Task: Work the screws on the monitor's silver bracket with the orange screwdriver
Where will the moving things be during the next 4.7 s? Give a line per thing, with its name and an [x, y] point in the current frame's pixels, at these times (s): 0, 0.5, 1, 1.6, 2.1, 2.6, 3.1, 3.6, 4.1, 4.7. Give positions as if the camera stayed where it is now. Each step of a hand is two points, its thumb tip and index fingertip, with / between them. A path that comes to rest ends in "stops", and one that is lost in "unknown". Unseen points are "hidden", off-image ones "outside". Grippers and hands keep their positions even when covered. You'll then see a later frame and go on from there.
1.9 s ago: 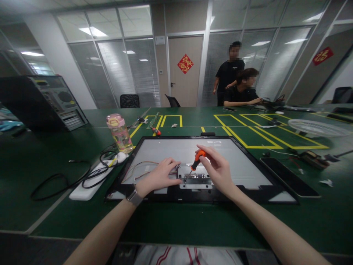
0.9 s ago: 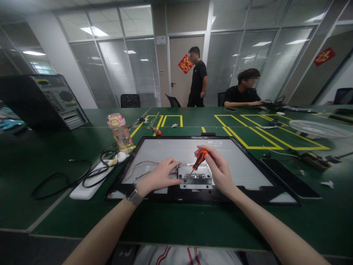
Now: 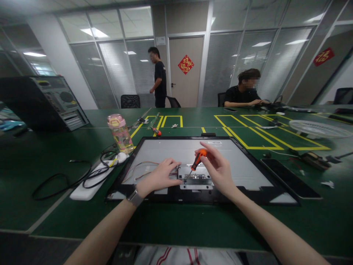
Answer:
right hand: [202, 157]/[198, 146] [202, 157]/[198, 147] [202, 159]/[197, 148] [202, 157]/[197, 152] stops

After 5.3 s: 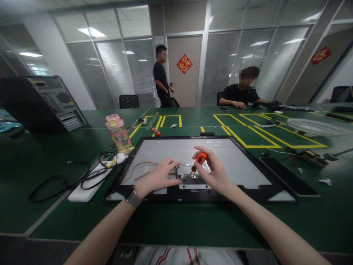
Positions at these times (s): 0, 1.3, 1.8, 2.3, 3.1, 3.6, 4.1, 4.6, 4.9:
orange and black screwdriver: [197, 163] [216, 152] [211, 155] [208, 159] stops
right hand: [197, 162]/[194, 149] [214, 143]/[214, 139] [209, 148]/[208, 142] [208, 148]/[204, 147] [218, 148]/[213, 146] [217, 146]/[211, 143] [215, 148]/[209, 146] [215, 150]/[210, 149] [215, 148]/[209, 145]

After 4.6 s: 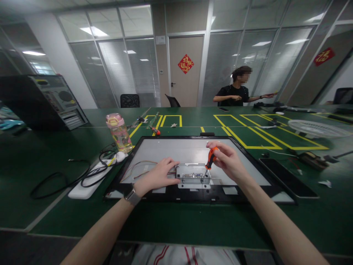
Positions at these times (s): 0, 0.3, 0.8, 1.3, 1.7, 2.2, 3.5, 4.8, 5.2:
orange and black screwdriver: [211, 160] [210, 158] [211, 156] [212, 158] [211, 158] [213, 159] [212, 160] [203, 160] [203, 160]
right hand: [213, 150]/[209, 149] [214, 148]/[208, 145] [215, 147]/[209, 145] [214, 149]/[209, 147] [210, 153]/[209, 149] [213, 152]/[209, 149] [209, 157]/[209, 156] [203, 152]/[205, 153] [202, 153]/[204, 154]

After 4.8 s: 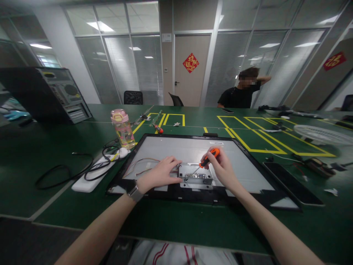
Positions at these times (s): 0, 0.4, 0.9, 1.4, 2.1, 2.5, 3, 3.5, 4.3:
right hand: [208, 152]/[209, 154] [207, 153]/[208, 155] [207, 154]/[208, 155] [207, 154]/[208, 155] [206, 154]/[208, 155] [203, 161]/[200, 151] [204, 160]/[201, 150] [204, 160]/[200, 146] [205, 159]/[202, 149]

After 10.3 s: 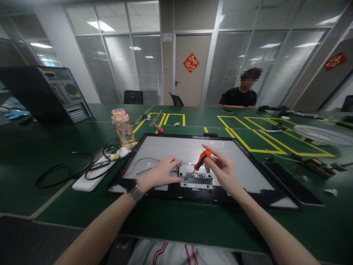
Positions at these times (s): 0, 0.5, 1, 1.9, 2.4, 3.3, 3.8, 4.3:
orange and black screwdriver: [200, 161] [201, 161] [202, 161] [201, 160] [222, 148] [222, 159] stops
silver metal bracket: [196, 175] [196, 175] [196, 175] [196, 175] [196, 175] [195, 175] [195, 167] [194, 166]
left hand: [182, 181]/[185, 163] [182, 181]/[184, 163] [182, 180]/[184, 163] [182, 180]/[184, 163] [182, 180]/[184, 163] [182, 181]/[183, 164] [182, 171]/[183, 156] [182, 170]/[182, 156]
right hand: [205, 159]/[201, 146] [208, 157]/[203, 144] [205, 159]/[202, 147] [207, 157]/[207, 145] [220, 148]/[218, 142] [208, 183]/[202, 166] [206, 171]/[201, 157] [206, 172]/[202, 157]

